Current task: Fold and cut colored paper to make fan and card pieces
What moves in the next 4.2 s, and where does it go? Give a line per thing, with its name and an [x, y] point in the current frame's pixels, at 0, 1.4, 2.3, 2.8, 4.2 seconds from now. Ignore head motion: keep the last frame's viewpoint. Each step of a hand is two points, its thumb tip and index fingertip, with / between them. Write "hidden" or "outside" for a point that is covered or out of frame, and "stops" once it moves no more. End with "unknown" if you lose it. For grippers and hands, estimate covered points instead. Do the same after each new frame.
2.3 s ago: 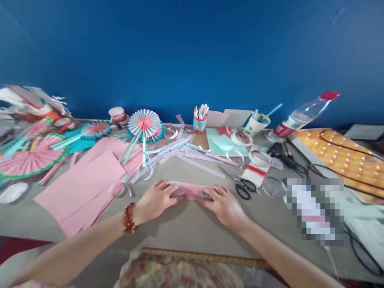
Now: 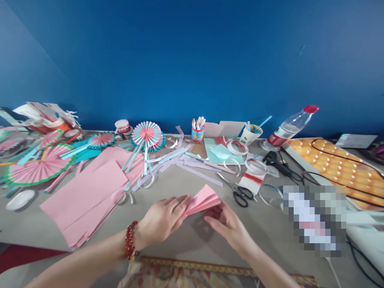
pleated pink paper with blue and lilac edges: [201, 202] [188, 195] [189, 201] [188, 201] [185, 199]
left hand: [182, 214]/[194, 197] [177, 196]/[179, 185] [179, 203]/[181, 193] [178, 207]/[179, 207] [174, 197]/[172, 200]
right hand: [205, 216]/[203, 207] [213, 194]/[209, 184] [203, 210]/[196, 206] [201, 210]/[194, 206] [198, 198]/[200, 201]

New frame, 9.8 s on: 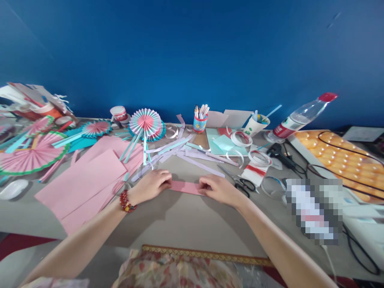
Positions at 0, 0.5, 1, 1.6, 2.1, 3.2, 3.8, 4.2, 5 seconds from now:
left hand: [173, 184]/[169, 187] [173, 184]/[169, 187] [171, 183]/[169, 186] [186, 230]/[191, 189] [179, 209]/[184, 180] [191, 191]/[193, 187] [183, 194]/[188, 192] [176, 195]/[176, 197] [177, 188]/[177, 191]
right hand: [201, 190]/[202, 192] [199, 191]/[203, 191] [203, 191]/[194, 190] [203, 194]/[191, 192] [206, 190]/[202, 183] [192, 196]/[192, 187] [195, 192]/[191, 190] [207, 197]/[199, 193] [207, 192]/[204, 195]

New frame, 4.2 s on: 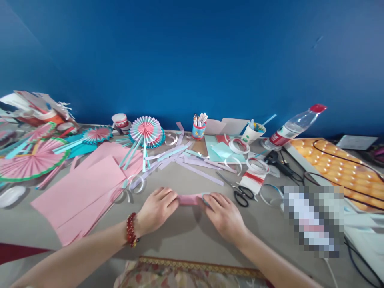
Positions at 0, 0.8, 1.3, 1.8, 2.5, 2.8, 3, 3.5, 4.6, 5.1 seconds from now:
left hand: [175, 203]/[175, 205] [176, 195]/[176, 198] [176, 191]/[176, 197] stops
right hand: [206, 205]/[198, 201] [206, 200]/[203, 203] [204, 196]/[205, 200] stops

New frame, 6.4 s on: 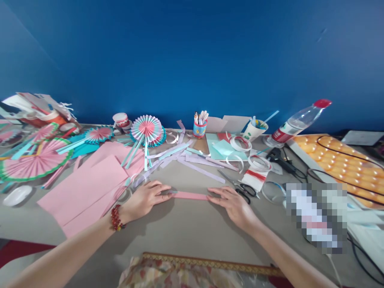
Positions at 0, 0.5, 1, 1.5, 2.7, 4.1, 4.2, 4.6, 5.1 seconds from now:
pleated pink paper with blue and lilac edges: [190, 195] [190, 195] [190, 199] [190, 201] [189, 198] [179, 183] [179, 182] [174, 179] [168, 178]
black-handled scissors: [239, 188] [239, 188] [239, 188] [239, 188] [239, 188] [240, 186] [240, 188] [248, 188] [201, 207]
left hand: [156, 195]/[176, 194] [167, 197]/[174, 196] [173, 197]/[177, 192] [171, 198]/[176, 194] [183, 200]/[183, 197] [187, 195]/[188, 198] [187, 194]/[187, 197] [182, 187]/[183, 193] [176, 188]/[177, 189]
right hand: [224, 200]/[206, 198] [211, 196]/[208, 198] [209, 202]/[204, 201] [208, 204]/[203, 198] [204, 198]/[201, 200] [245, 190]/[246, 185] [247, 193]/[247, 189] [251, 193]/[250, 193] [200, 220]/[208, 214]

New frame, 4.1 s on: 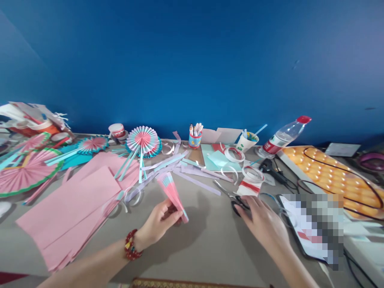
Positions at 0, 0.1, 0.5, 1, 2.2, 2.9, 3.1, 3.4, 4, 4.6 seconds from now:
pleated pink paper with blue and lilac edges: [174, 198] [173, 197] [169, 193] [163, 192] [159, 193] [159, 194] [159, 194] [159, 194] [159, 196] [163, 198]
black-handled scissors: [235, 200] [235, 201] [243, 202] [196, 224] [196, 223] [197, 224] [197, 224] [197, 224] stops
left hand: [182, 211]/[183, 214] [182, 210]/[182, 213] [177, 203]/[177, 208] [171, 203]/[172, 205] [169, 204]/[172, 204] [170, 205]/[172, 208] [169, 205]/[173, 207] [169, 205]/[172, 207] [171, 206]/[174, 207] [174, 210]/[179, 211]
right hand: [239, 204]/[241, 199] [242, 207]/[242, 202] [246, 207]/[245, 206] [195, 239]/[204, 231] [196, 235]/[200, 226] [198, 236]/[205, 230] [198, 235]/[205, 231] [198, 233]/[206, 230] [196, 239]/[204, 234] [194, 239]/[203, 233]

